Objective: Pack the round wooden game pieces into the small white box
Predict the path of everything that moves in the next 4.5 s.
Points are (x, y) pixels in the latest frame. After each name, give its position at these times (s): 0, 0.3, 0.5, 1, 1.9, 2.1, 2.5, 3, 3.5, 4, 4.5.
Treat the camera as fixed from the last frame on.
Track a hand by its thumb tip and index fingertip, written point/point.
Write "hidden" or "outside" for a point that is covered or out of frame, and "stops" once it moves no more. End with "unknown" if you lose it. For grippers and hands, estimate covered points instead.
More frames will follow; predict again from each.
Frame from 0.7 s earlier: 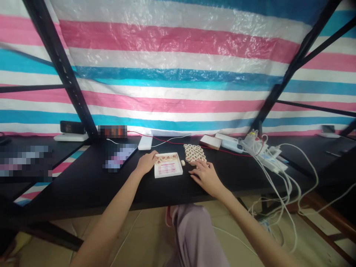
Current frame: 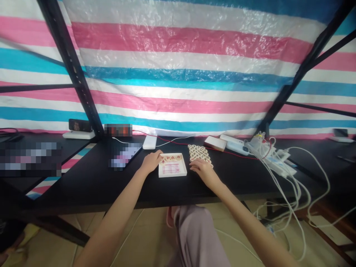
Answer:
round wooden game piece: (192, 168) (173, 159) (167, 161) stops
round wooden game piece: hidden hidden hidden hidden (199, 176) (196, 177) (175, 162) (172, 161) stops
round wooden game piece: (211, 176) (211, 176) (211, 176) (211, 176) (211, 176) (211, 176) (211, 176) (212, 179) (213, 181) (181, 160) (177, 160)
right hand: (191, 166)/(189, 166) (175, 161)/(171, 161) (170, 164)/(167, 164) (170, 164)/(169, 164) (200, 179)/(198, 176) (196, 176)/(199, 178) (174, 163)/(178, 163) (181, 162)/(179, 160) (215, 182)/(213, 182) (183, 161)/(186, 161) (184, 160)/(183, 160)

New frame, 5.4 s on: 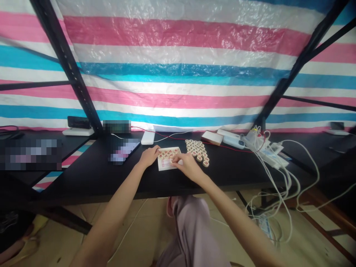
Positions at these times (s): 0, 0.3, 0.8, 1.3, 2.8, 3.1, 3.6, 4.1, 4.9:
round wooden game piece: (173, 162) (163, 163) (163, 162) (161, 161) (161, 161) (161, 161) hidden hidden hidden
round wooden game piece: (200, 159) (200, 159) (200, 159) (197, 161) (165, 161) (165, 161) hidden hidden hidden
round wooden game piece: (206, 163) (206, 163) (206, 163) hidden (204, 161) (205, 168) (176, 158) (170, 159) hidden
round wooden game piece: hidden hidden hidden hidden hidden (206, 159) (206, 159) (206, 159) (189, 163)
right hand: (173, 163)/(175, 164) (162, 164)/(162, 165) (168, 160)/(162, 160) (201, 165)/(200, 163) (202, 161)/(198, 157) (207, 170)/(204, 169) (175, 159)/(177, 161) (181, 159)/(177, 157) (190, 163)/(190, 163)

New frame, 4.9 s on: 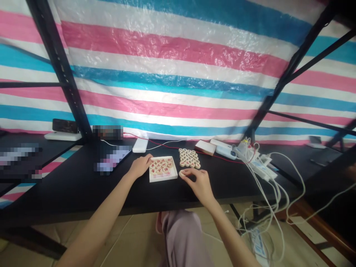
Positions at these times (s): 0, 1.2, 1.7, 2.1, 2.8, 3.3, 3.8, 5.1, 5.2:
round wooden game piece: hidden (191, 169) (187, 173) (163, 173) (153, 177) stops
round wooden game piece: hidden hidden hidden hidden hidden (184, 172) (162, 175) (159, 176) (159, 176)
right hand: (183, 175)/(184, 175) (192, 170)/(189, 164) (188, 173)/(188, 174) (163, 174)/(165, 173) (165, 171)/(161, 168) (185, 172)/(185, 173) (164, 172)/(165, 174) (193, 176)/(190, 174) (192, 178)/(190, 176)

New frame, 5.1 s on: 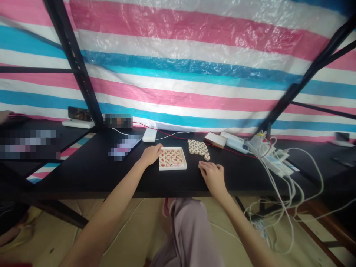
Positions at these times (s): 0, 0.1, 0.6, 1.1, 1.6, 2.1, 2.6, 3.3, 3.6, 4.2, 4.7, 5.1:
round wooden game piece: (201, 165) (200, 168) (176, 163) (172, 165) (172, 165) (172, 165) (172, 165) hidden hidden hidden hidden hidden
round wooden game piece: hidden hidden hidden hidden (198, 166) (183, 163) (182, 165) (182, 165) (182, 165) hidden hidden hidden
round wooden game piece: hidden hidden hidden hidden hidden hidden hidden (200, 161) (185, 154) (162, 149) stops
right hand: (202, 167)/(199, 164) (201, 168)/(199, 166) (176, 162)/(177, 165) (198, 159)/(195, 155) (199, 166)/(199, 166) (183, 162)/(185, 165) (189, 161)/(186, 161) (201, 163)/(199, 163) (186, 156)/(185, 153) (165, 150)/(162, 151) (188, 148)/(185, 145) (197, 156)/(194, 153)

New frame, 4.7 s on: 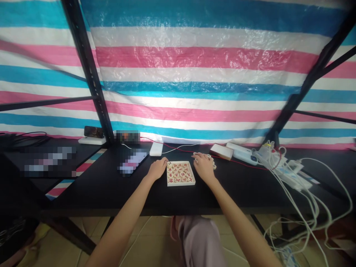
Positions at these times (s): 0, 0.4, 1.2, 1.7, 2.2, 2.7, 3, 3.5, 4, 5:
round wooden game piece: hidden (203, 167) (179, 164) (175, 164) (174, 164) (174, 164) (174, 164) hidden hidden hidden
round wooden game piece: hidden (197, 164) hidden hidden (197, 164) (196, 167) (190, 162) (181, 163) (179, 164) hidden
round wooden game piece: hidden hidden hidden hidden hidden hidden hidden hidden (201, 162) (187, 163)
right hand: (194, 161)/(191, 158) (205, 170)/(201, 166) (176, 165)/(179, 165) (176, 166)/(177, 167) (199, 164)/(197, 161) (196, 167)/(196, 168) (190, 162)/(191, 162) (181, 164)/(182, 165) (202, 164)/(199, 158) (187, 163)/(187, 162)

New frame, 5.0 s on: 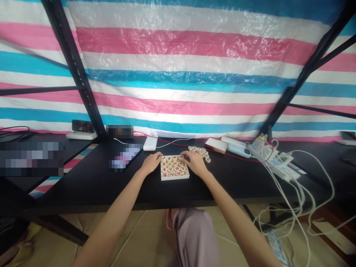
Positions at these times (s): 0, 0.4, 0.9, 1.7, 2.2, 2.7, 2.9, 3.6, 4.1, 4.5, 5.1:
round wooden game piece: (208, 160) (208, 160) (208, 160) (182, 163) hidden hidden hidden hidden hidden hidden hidden
round wooden game piece: hidden hidden hidden hidden (201, 158) (193, 165) (190, 160) (177, 163) hidden hidden hidden
round wooden game piece: hidden hidden hidden hidden hidden hidden hidden hidden (202, 156) (202, 164) (185, 162)
right hand: (181, 158)/(182, 157) (185, 157)/(183, 154) (209, 162)/(210, 158) (182, 162)/(184, 163) (200, 157)/(199, 151) (194, 163)/(195, 165) (191, 159)/(191, 159) (177, 163)/(177, 165) (201, 159)/(200, 156) (203, 165)/(200, 162) (186, 162)/(186, 162)

